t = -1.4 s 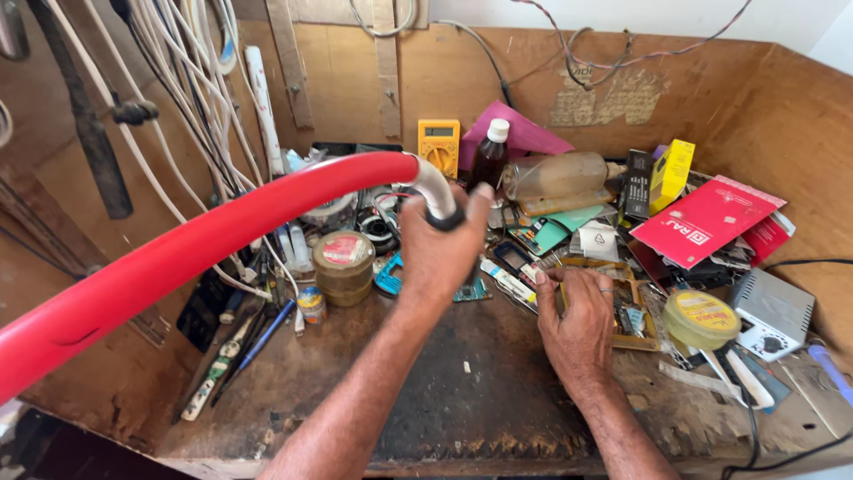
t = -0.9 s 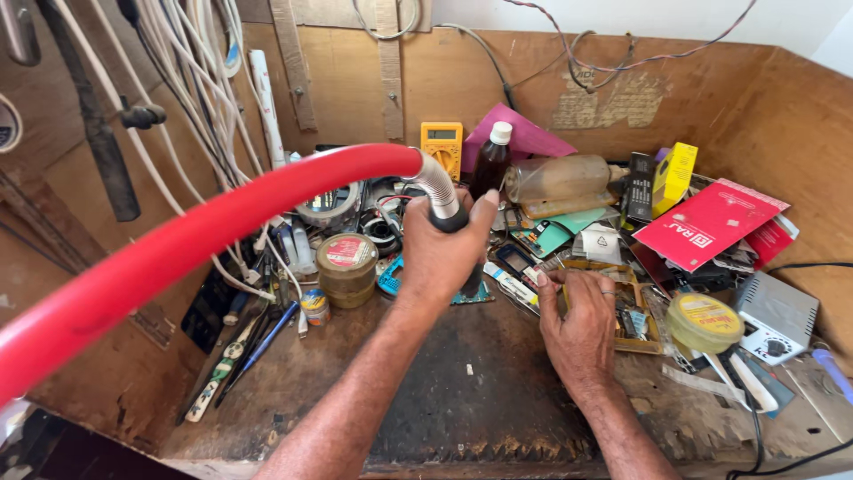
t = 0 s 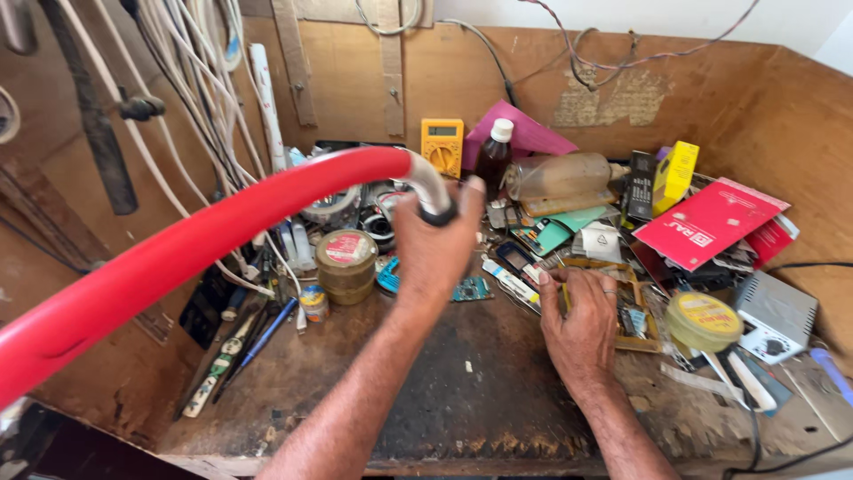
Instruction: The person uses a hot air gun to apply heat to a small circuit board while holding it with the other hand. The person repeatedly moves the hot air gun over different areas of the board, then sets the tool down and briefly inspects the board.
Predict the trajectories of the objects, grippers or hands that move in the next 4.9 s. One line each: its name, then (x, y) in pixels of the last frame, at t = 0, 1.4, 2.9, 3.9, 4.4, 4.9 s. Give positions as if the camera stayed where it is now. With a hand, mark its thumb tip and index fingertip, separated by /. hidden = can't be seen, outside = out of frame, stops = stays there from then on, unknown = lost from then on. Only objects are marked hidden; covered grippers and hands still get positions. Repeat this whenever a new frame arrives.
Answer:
hot air gun with black handle and red hose: (439, 216) (431, 215) (429, 210) (430, 217) (423, 211) (426, 203)
left hand: (473, 184)/(466, 212) (470, 188)/(470, 220) (463, 178)/(463, 215) (463, 185)/(464, 218) (455, 181)/(455, 214) (459, 174)/(461, 208)

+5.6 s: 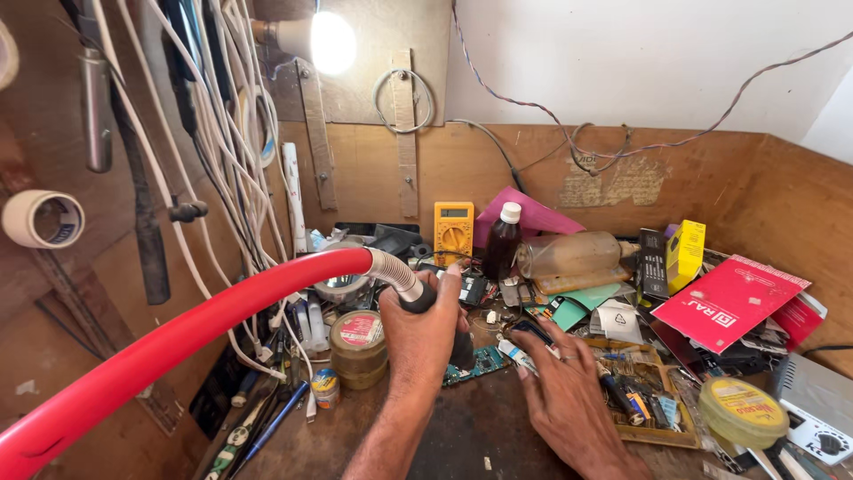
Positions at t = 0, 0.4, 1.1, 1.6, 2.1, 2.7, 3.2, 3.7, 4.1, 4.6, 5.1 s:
hot air gun with black handle and red hose: (420, 301) (413, 305) (462, 289) (449, 280) (440, 280) (443, 284) (442, 286) (443, 286) (452, 297) (450, 296) (448, 290)
small blue-green circuit board: (478, 363) (472, 374) (485, 385) stops
left hand: (453, 267)/(452, 302) (450, 271)/(448, 301) (497, 264)/(490, 296) (490, 258)/(490, 293) (475, 258)/(480, 291) (484, 260)/(484, 297) (477, 261)/(479, 296) (476, 260)/(478, 297) (497, 272)/(489, 308) (487, 271)/(488, 303) (487, 267)/(488, 303)
right hand: (524, 369)/(518, 333) (503, 384)/(491, 342) (571, 357)/(575, 347) (571, 357)/(575, 349) (568, 359)/(567, 352) stops

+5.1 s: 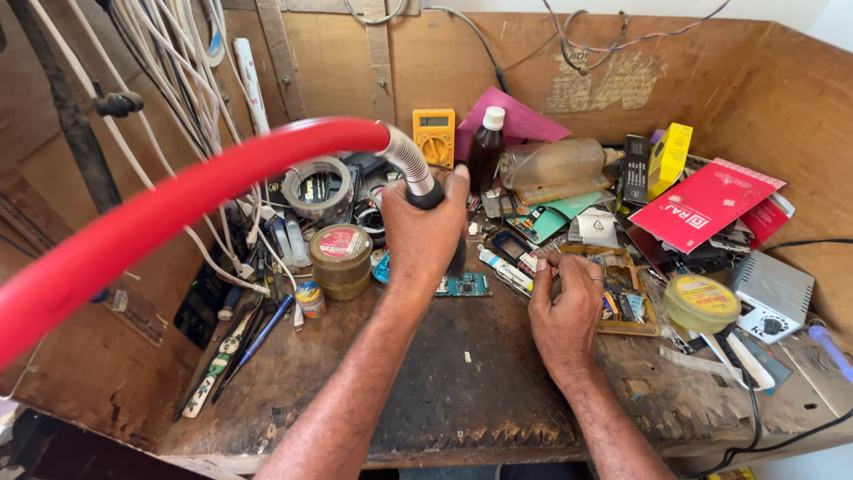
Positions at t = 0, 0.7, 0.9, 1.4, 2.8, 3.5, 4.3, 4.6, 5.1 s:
hot air gun with black handle and red hose: (426, 199) (444, 206) (451, 209) (446, 206) (446, 212) (433, 206) stops
left hand: (466, 172)/(467, 210) (475, 175)/(466, 214) (495, 183)/(481, 219) (493, 180)/(481, 217) (489, 183)/(475, 220) (473, 179)/(467, 215) stops

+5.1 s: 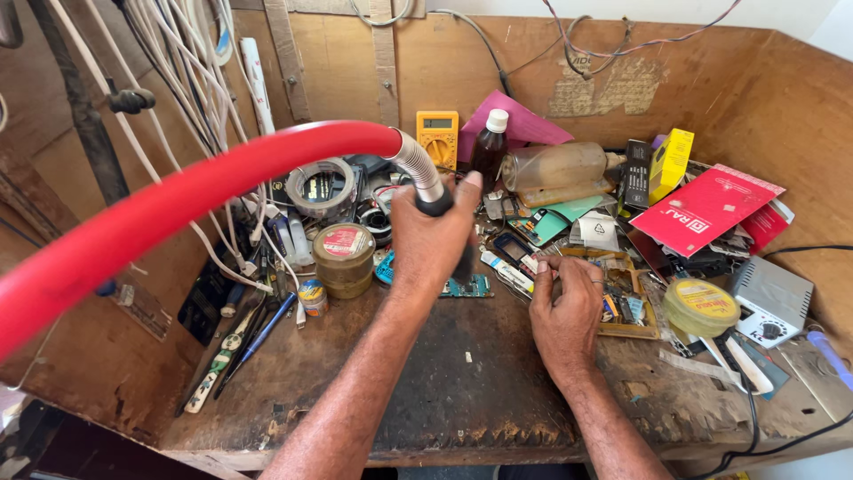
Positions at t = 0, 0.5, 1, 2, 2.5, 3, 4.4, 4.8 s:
hot air gun with black handle and red hose: (436, 205) (426, 203) (428, 203) (441, 214) (428, 213) (438, 218) (419, 208) (426, 214)
left hand: (480, 180)/(473, 216) (469, 173)/(466, 214) (468, 172)/(469, 207) (481, 182)/(470, 218) (466, 176)/(455, 217) (482, 188)/(466, 224) (457, 175)/(454, 202) (473, 185)/(464, 215)

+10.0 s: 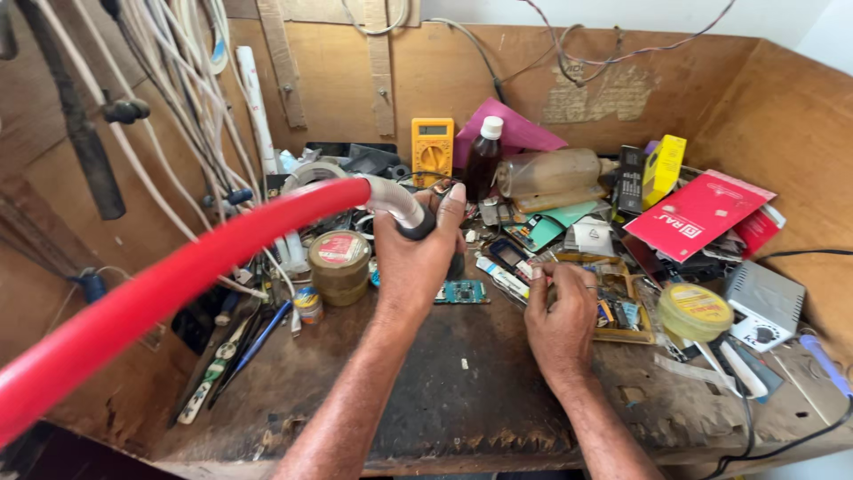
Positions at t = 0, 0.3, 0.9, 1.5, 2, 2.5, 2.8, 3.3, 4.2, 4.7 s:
hot air gun with black handle and red hose: (417, 227) (426, 226) (437, 224) (426, 223) (423, 221) (434, 225) (432, 222) (433, 219) (445, 208) (443, 212)
left hand: (463, 191)/(461, 225) (474, 196)/(463, 236) (484, 196)/(475, 230) (467, 192)/(459, 229) (466, 188)/(458, 228) (480, 196)/(470, 230) (472, 192)/(458, 229) (477, 191)/(460, 231) (483, 181)/(474, 216) (483, 185)/(474, 221)

